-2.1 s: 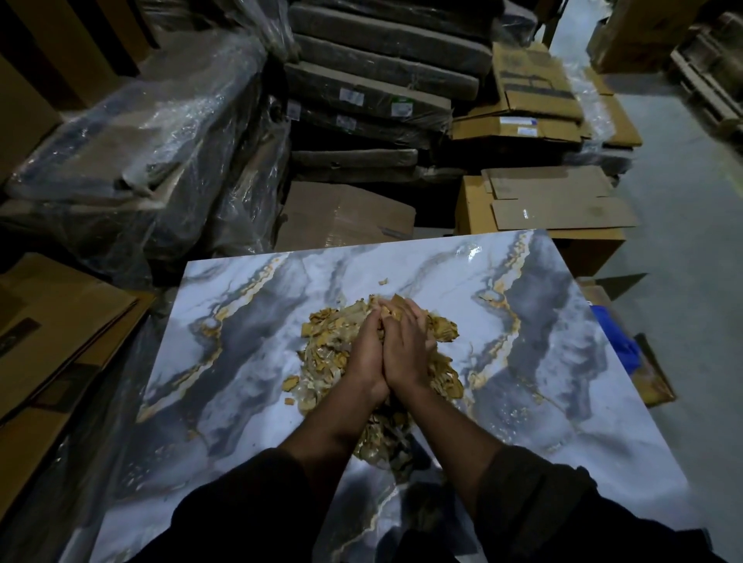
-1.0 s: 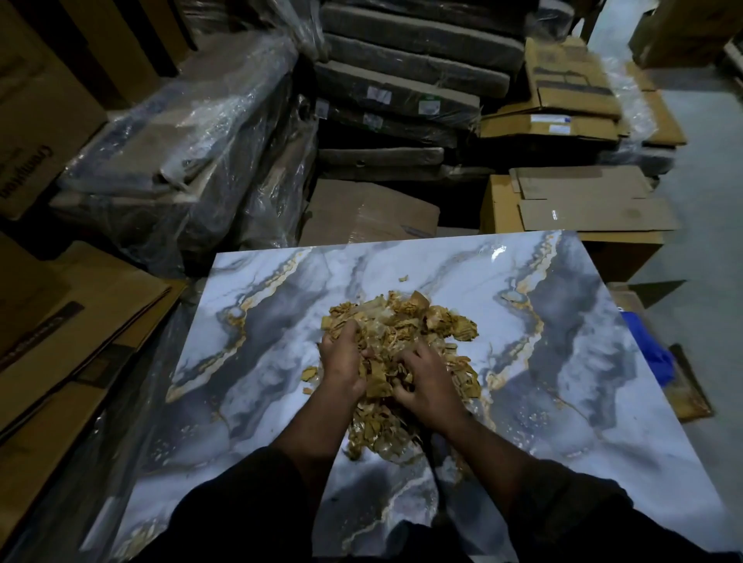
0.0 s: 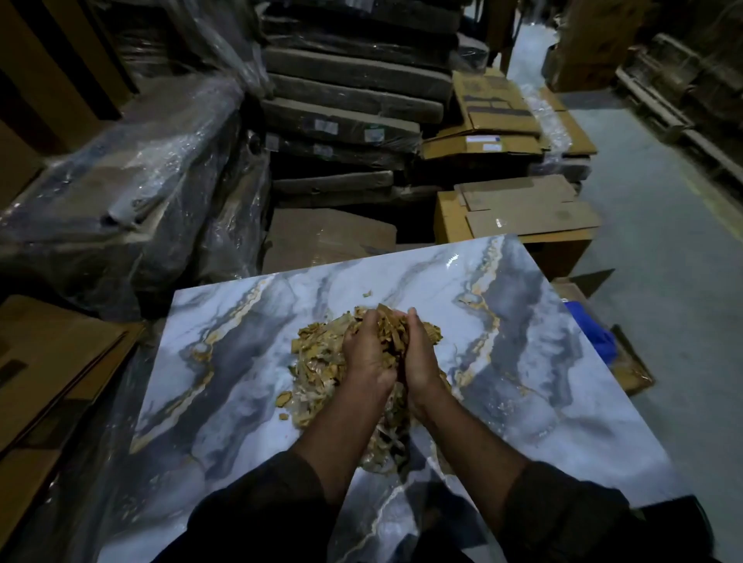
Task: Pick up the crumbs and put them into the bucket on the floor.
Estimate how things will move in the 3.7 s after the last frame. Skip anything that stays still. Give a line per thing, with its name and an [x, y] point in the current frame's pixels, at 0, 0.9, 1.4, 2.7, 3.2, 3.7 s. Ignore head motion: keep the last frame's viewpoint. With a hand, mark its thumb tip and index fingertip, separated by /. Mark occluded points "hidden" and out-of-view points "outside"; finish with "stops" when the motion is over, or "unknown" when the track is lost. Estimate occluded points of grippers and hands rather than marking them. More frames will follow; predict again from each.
handful of brown crumbs: [392, 333] [495, 408] outside [714, 508] [713, 528] outside
left hand: [382, 310]/[388, 311] [473, 374]/[490, 376] [734, 455]/outside [713, 498]/[705, 504] outside [546, 392]/[549, 390]
right hand: [408, 312]/[385, 314] [506, 383]/[494, 384] outside/[739, 455] outside/[724, 505] unknown

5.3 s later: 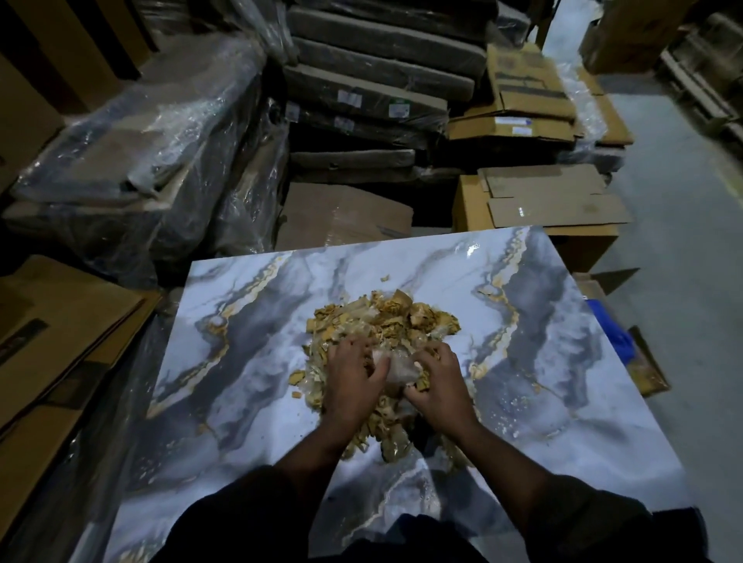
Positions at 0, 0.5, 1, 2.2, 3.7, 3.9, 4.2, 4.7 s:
handful of brown crumbs: [392, 371] [363, 357] [330, 342] [321, 376] [401, 369] [411, 376] [434, 366] [654, 457]

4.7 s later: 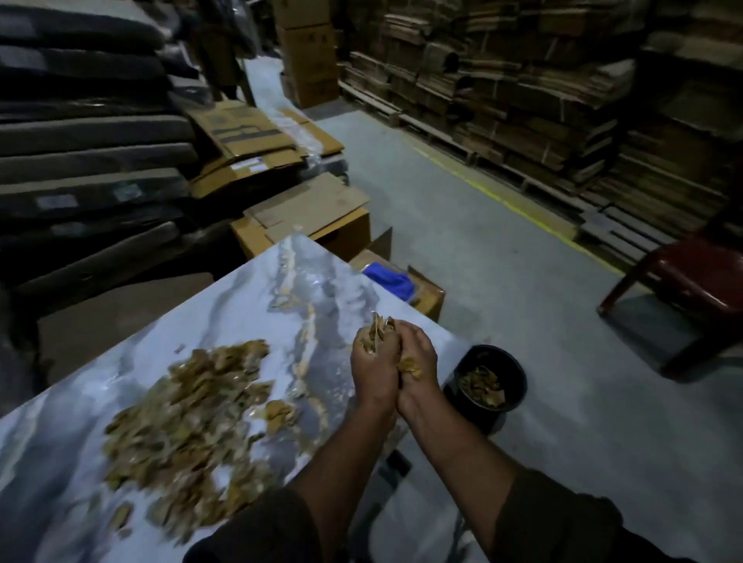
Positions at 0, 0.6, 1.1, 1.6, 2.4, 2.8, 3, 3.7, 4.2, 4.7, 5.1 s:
handful of brown crumbs: [381, 337] [516, 333] [501, 359] [499, 360] [492, 376] [488, 385] [488, 385] hidden hidden hidden hidden
handful of brown crumbs: hidden hidden hidden hidden hidden hidden hidden hidden hidden [210, 463] [194, 451]
pile of brown crumbs: [192, 435] [192, 435] [192, 435] [192, 435] [192, 435] [192, 435] [192, 435] [210, 425] [195, 417] [174, 413] [129, 411]
left hand: [393, 333]/[394, 335] [526, 333]/[514, 335] [501, 345]/[500, 357] [494, 360]/[490, 364] [512, 295]/[504, 292] [407, 320]/[404, 314] [324, 364]/[319, 357] [210, 499]/[153, 502] [197, 471]/[157, 469] [211, 476]/[204, 455] [172, 444]/[183, 442]
right hand: [395, 325]/[387, 325] [525, 335]/[515, 338] [513, 354]/[494, 358] [516, 350]/[502, 354] [519, 297]/[512, 298] [415, 323]/[407, 332] [339, 366]/[329, 376] [237, 520]/[253, 442] [231, 473]/[218, 409] [226, 471]/[214, 449] [209, 459]/[210, 452]

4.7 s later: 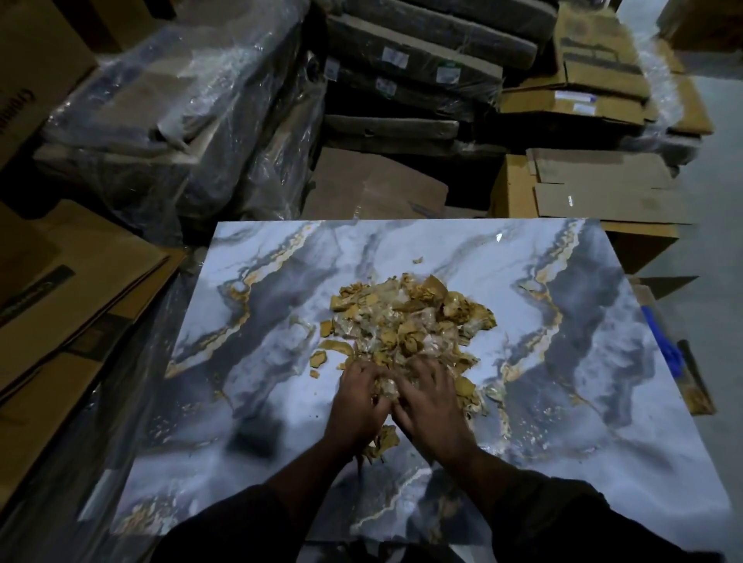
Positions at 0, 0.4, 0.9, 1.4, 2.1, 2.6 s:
handful of brown crumbs: [389, 385] [389, 371] [390, 351] [390, 348] [416, 338] [437, 317]
left hand: [386, 400]/[390, 378] [380, 353]/[385, 355] [384, 338]/[407, 348] [411, 348]/[397, 348] [418, 325]/[388, 323] [425, 305]/[398, 307]
right hand: [394, 403]/[396, 375] [394, 386]/[399, 383] [394, 339]/[388, 352] [416, 329]/[404, 315] [443, 344]/[450, 315] [445, 322]/[463, 300]

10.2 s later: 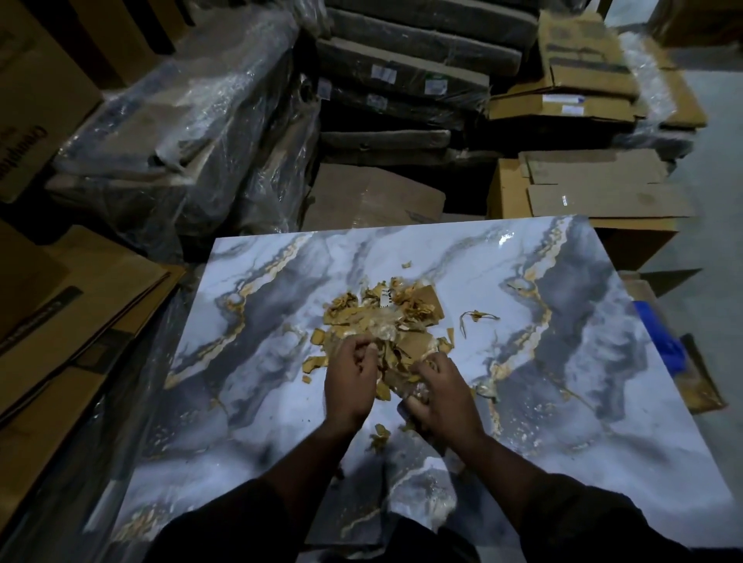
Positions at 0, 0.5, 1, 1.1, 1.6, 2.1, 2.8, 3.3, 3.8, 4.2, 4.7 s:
handful of brown crumbs: [392, 371] [404, 336] [385, 338] [394, 348] [380, 347] [375, 358] [429, 354] [474, 354] [665, 475] outside outside
left hand: [372, 343]/[377, 340] [395, 323]/[416, 322] unknown
right hand: [410, 399]/[411, 374] [398, 328]/[401, 317] [392, 330]/[378, 314] [405, 329]/[389, 314] [455, 390]/[463, 374] [413, 416]/[420, 416] [432, 336]/[419, 330] [485, 337]/[458, 337] [687, 461]/[653, 445] outside outside

